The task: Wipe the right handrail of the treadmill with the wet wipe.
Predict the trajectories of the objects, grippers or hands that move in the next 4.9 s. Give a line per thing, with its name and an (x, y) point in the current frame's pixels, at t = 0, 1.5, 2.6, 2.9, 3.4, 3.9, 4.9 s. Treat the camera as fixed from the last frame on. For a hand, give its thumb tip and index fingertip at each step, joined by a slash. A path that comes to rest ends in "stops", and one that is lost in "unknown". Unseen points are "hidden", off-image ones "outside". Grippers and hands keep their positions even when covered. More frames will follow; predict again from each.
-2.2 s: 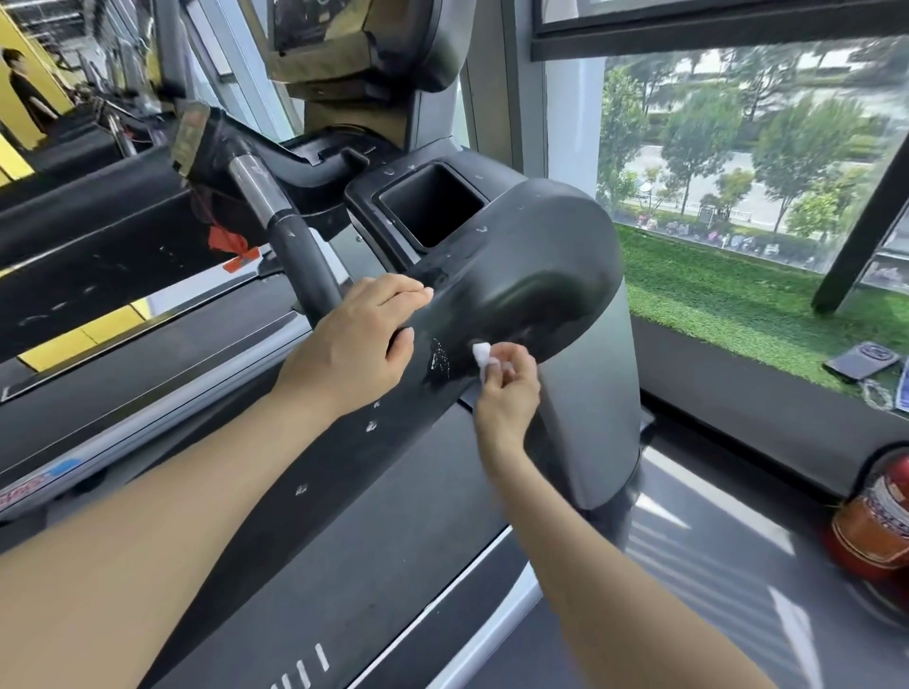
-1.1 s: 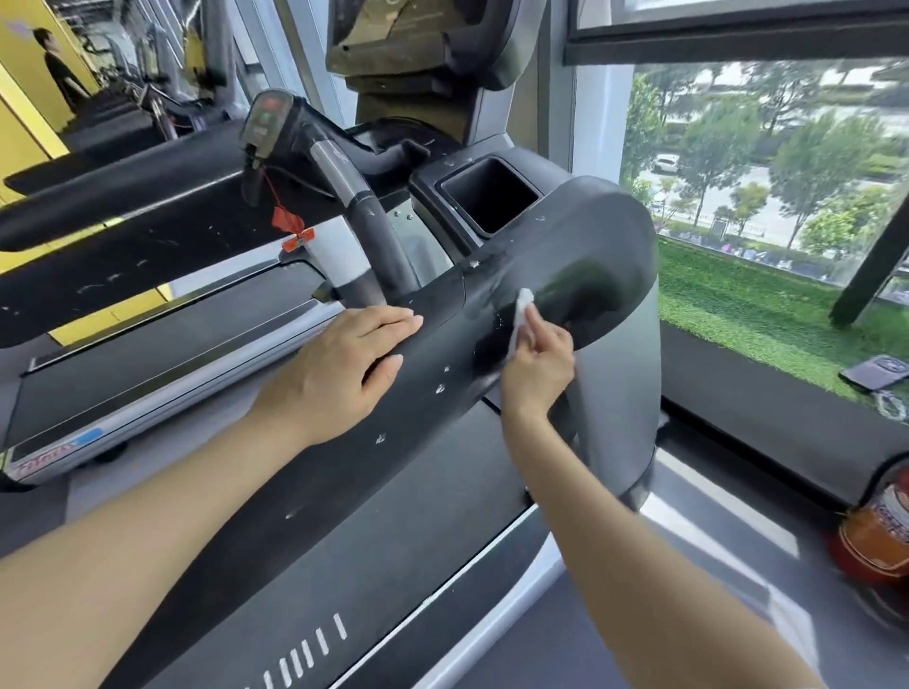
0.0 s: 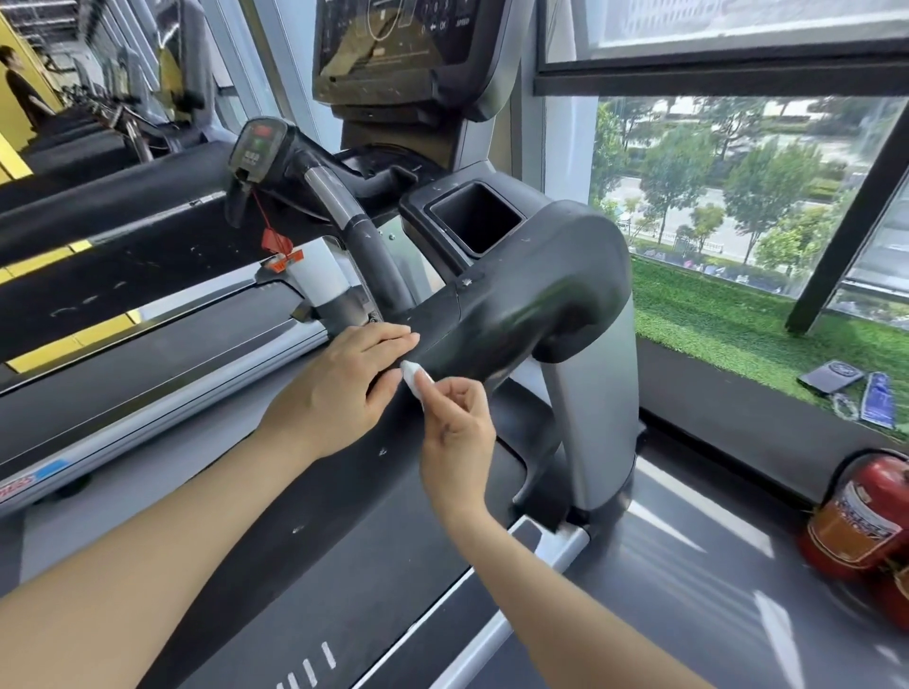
white wet wipe: (411, 375) (412, 415) (501, 382) (506, 338) (381, 424) (525, 314) (442, 452)
left hand: (396, 368)/(411, 336) (344, 411)/(366, 369) (346, 411)/(367, 369) (346, 413)/(369, 370) (342, 406)/(366, 366) (342, 407)/(366, 369) (286, 460)/(319, 418)
right hand: (418, 393)/(412, 359) (418, 431)/(415, 406) (510, 372)/(506, 373) (506, 356)/(508, 334) (393, 443)/(379, 421) (523, 323)/(525, 300) (446, 458)/(441, 434)

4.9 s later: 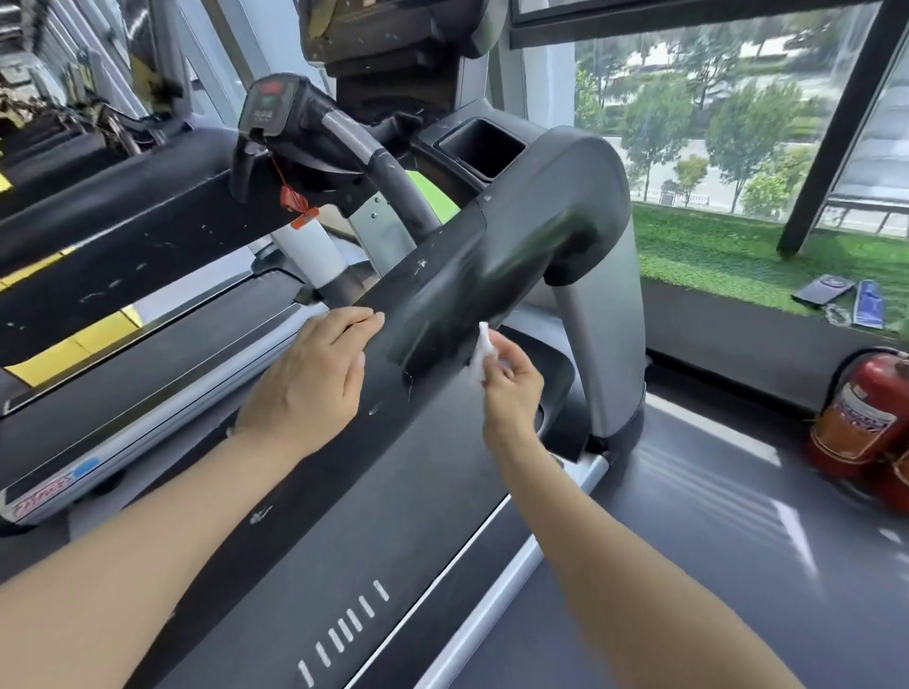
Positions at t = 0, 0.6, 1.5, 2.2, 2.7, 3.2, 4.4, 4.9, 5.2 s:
white wet wipe: (483, 349) (455, 380) (375, 395) (444, 327) (440, 304) (406, 321) (303, 449) (307, 455) (357, 447)
left hand: (355, 352)/(378, 317) (352, 354)/(376, 317) (320, 384)/(345, 340) (320, 385)/(346, 339) (318, 387)/(348, 343) (306, 387)/(333, 354) (262, 423)/(288, 389) (264, 423)/(291, 384) (260, 430)/(291, 390)
right hand: (486, 356)/(481, 333) (451, 381)/(450, 377) (382, 406)/(373, 387) (450, 339)/(445, 316) (450, 317)/(446, 294) (416, 336)/(406, 309) (320, 461)/(303, 433) (320, 471)/(305, 442) (355, 466)/(353, 433)

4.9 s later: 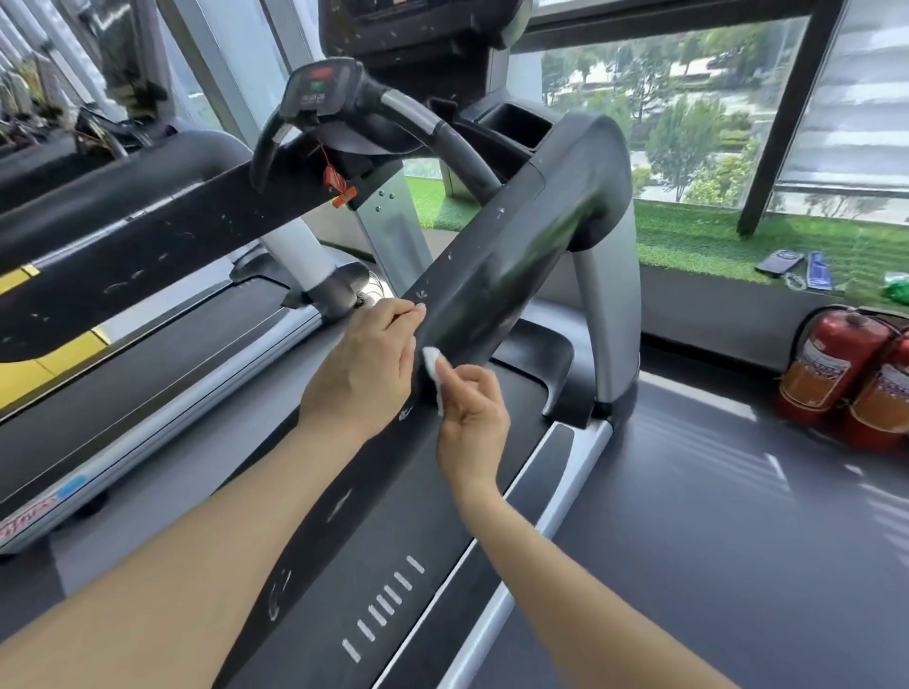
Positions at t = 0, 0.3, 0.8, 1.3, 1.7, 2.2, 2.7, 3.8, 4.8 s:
white wet wipe: (432, 368) (464, 366) (467, 389) (517, 276) (430, 352) (456, 328) (453, 304) (423, 401) (460, 405)
left hand: (406, 334)/(419, 304) (411, 334)/(419, 310) (402, 338)/(415, 310) (404, 335)/(416, 308) (394, 342)/(411, 312) (345, 403)/(358, 365) (343, 402)/(360, 362) (344, 403)/(356, 365) (342, 400)/(352, 363)
right hand: (441, 383)/(431, 355) (462, 384)/(462, 353) (471, 399)/(470, 376) (519, 300)/(518, 272) (442, 378)/(435, 338) (465, 348)/(458, 324) (465, 326)/(456, 302) (431, 413)/(424, 391) (458, 411)/(461, 411)

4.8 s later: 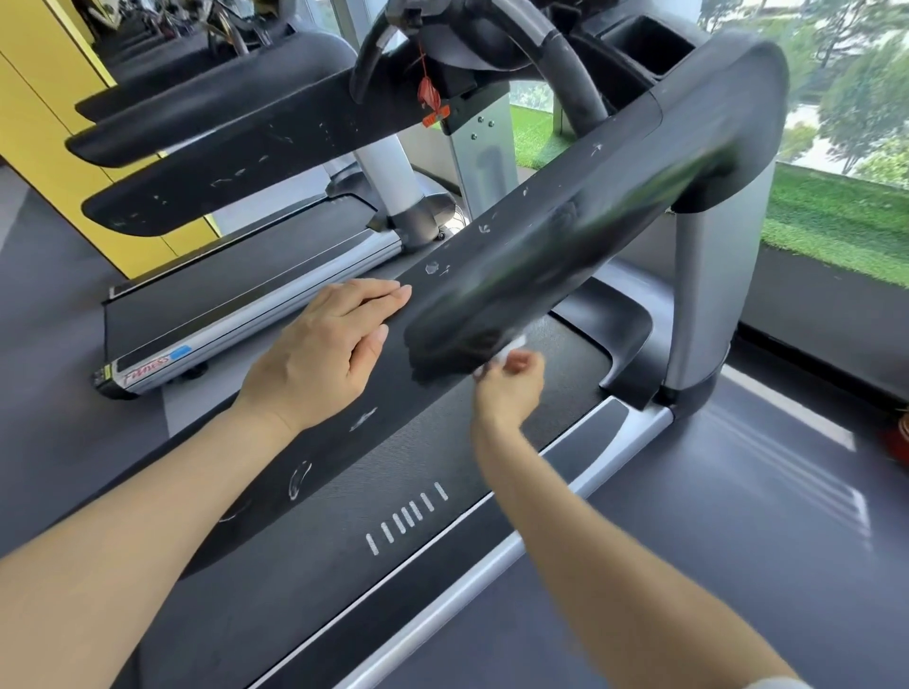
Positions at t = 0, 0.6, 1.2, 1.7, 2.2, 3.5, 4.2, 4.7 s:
white wet wipe: (504, 352) (427, 400) (446, 378) (522, 293) (410, 379) (383, 342) (424, 323) (408, 332)
left hand: (381, 320)/(400, 285) (382, 321)/(403, 285) (382, 320)/(403, 285) (381, 322)/(405, 288) (338, 357)/(367, 322) (325, 374)/(358, 332) stops
right hand: (501, 358)/(504, 359) (436, 410)/(427, 409) (452, 385)/(448, 382) (528, 301)/(521, 288) (428, 385)/(407, 370) (400, 365)/(390, 340) (439, 341)/(426, 314) (420, 337)/(421, 339)

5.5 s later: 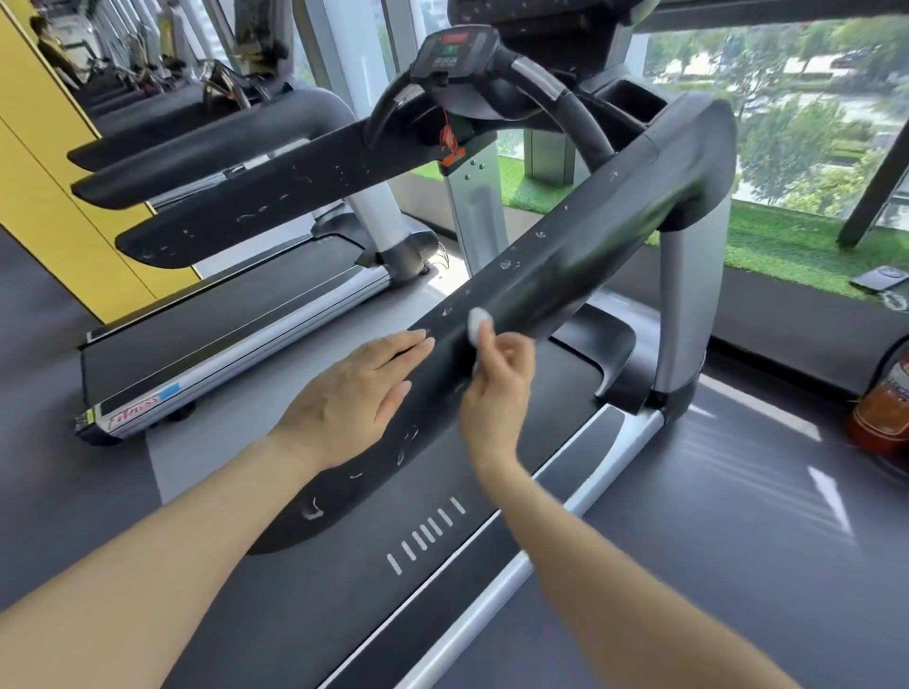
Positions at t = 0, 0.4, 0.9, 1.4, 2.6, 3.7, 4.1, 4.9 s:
white wet wipe: (477, 325) (510, 320) (498, 334) (518, 355) (529, 357) (432, 381) (358, 428) (449, 377)
left hand: (406, 379)/(426, 339) (406, 377)/(430, 339) (403, 375)/(428, 337) (402, 377)/(428, 340) (405, 376)/(427, 338) (384, 388)/(413, 353) (308, 444)/(345, 406) (304, 445)/(342, 409)
right hand: (480, 361)/(471, 320) (510, 344)/(511, 306) (497, 357)/(496, 321) (517, 362)/(518, 336) (529, 361)/(534, 342) (436, 400)/(440, 364) (365, 450)/(361, 410) (448, 396)/(451, 363)

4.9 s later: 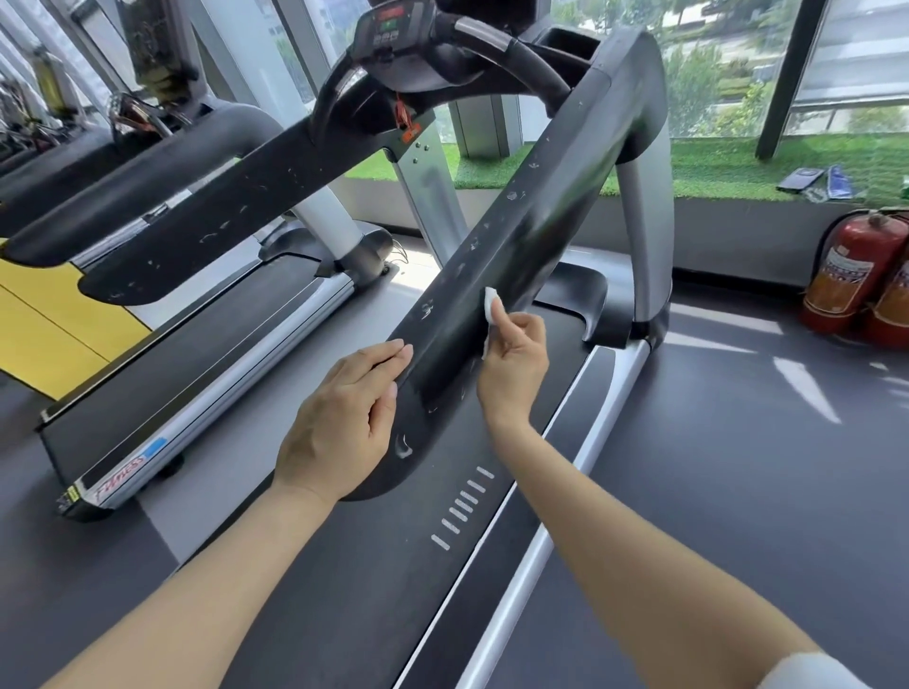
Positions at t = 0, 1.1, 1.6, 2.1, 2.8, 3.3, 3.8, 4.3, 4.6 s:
white wet wipe: (490, 305) (437, 414) (454, 419) (459, 414) (501, 348) (436, 423) (486, 454) (509, 385) (539, 315)
left hand: (387, 383)/(407, 349) (387, 380)/(405, 348) (387, 381)/(403, 348) (387, 381)/(403, 346) (386, 381)/(405, 348) (387, 381)/(406, 348) (471, 412)/(475, 411) (504, 372)/(499, 376) (463, 346)/(471, 341)
right hand: (493, 324)/(490, 293) (438, 430)/(438, 390) (462, 419)/(451, 398) (458, 412)/(453, 406) (499, 364)/(495, 345) (438, 429)/(433, 426) (484, 445)/(499, 439) (523, 409)/(499, 381) (548, 333)/(539, 300)

